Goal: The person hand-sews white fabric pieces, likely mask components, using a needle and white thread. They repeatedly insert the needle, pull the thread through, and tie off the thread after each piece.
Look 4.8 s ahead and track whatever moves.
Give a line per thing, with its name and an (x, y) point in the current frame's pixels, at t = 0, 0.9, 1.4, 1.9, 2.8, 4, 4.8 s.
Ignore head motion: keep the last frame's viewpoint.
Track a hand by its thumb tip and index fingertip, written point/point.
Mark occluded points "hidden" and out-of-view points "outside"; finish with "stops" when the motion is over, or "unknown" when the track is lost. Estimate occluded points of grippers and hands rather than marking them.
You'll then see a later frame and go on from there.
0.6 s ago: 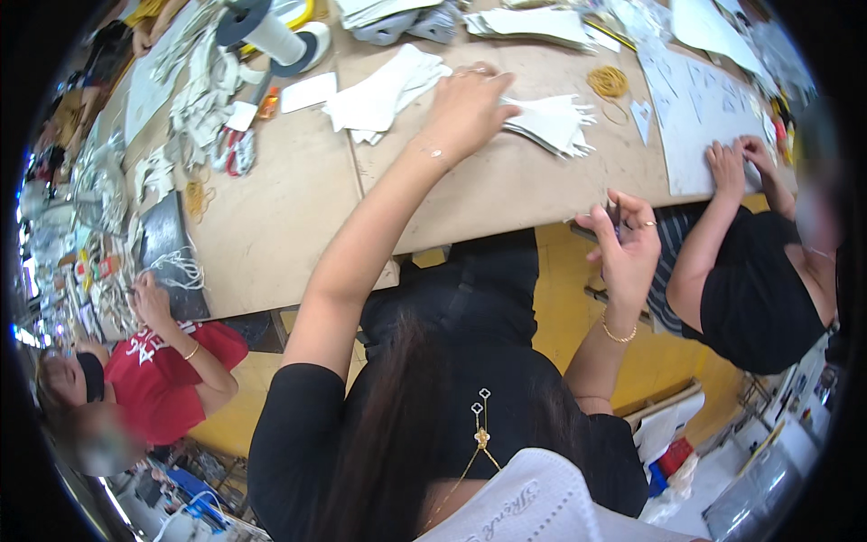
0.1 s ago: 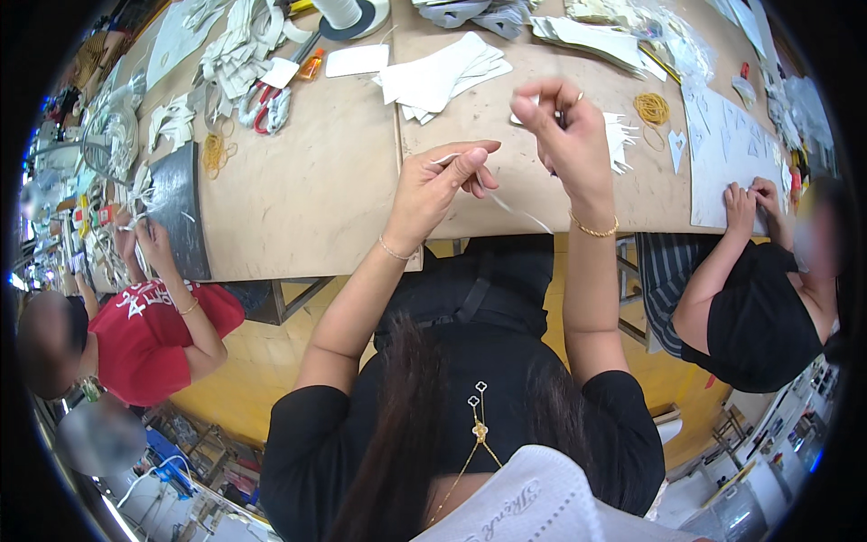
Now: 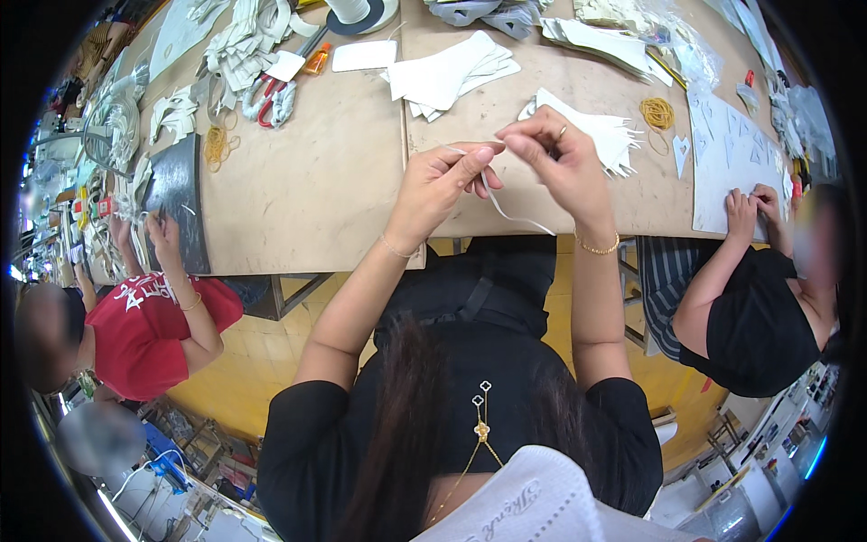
white curved fabric piece: (440, 72) (460, 62) (478, 84) (491, 194) (470, 197) (481, 196) (496, 198)
thin white strip: (490, 196) (668, 262) (692, 304) (625, 249) (443, 174) (490, 187) (497, 186)
small purple thread snips: (582, 138) (707, 277) (710, 323) hidden hidden hidden (524, 183)
left hand: (484, 150)/(501, 158) (446, 80)/(434, 65) (454, 112)/(443, 97) (470, 188)/(472, 172) (439, 213)/(449, 194) (456, 210)/(472, 185) (477, 223)/(488, 183)
right hand: (498, 140)/(499, 125) (716, 274)/(714, 246) (744, 359)/(753, 358) (616, 244)/(610, 241) (451, 168)/(457, 171) (500, 189)/(509, 191) (504, 187)/(517, 188)

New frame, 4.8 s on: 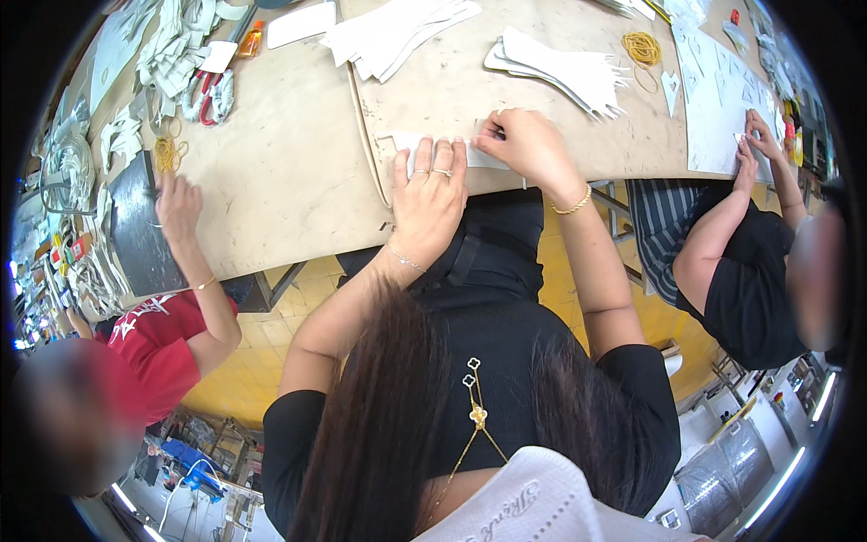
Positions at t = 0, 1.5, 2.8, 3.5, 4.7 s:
white curved fabric piece: (470, 153) (491, 168) (486, 165) (485, 149) (470, 143)
thin white strip: (470, 140) (520, 118) hidden (490, 171) (483, 161)
small purple thread snips: (500, 133) hidden hidden hidden (555, 138)
left hand: (453, 183)/(459, 138) (495, 146)/(514, 134) (492, 120)/(509, 101) (437, 146)/(444, 119) (441, 151)/(450, 120)
right hand: (479, 139)/(493, 139) (531, 116)/(537, 115) (542, 168)/(536, 154) (491, 126)/(495, 117) (478, 128)/(471, 120)

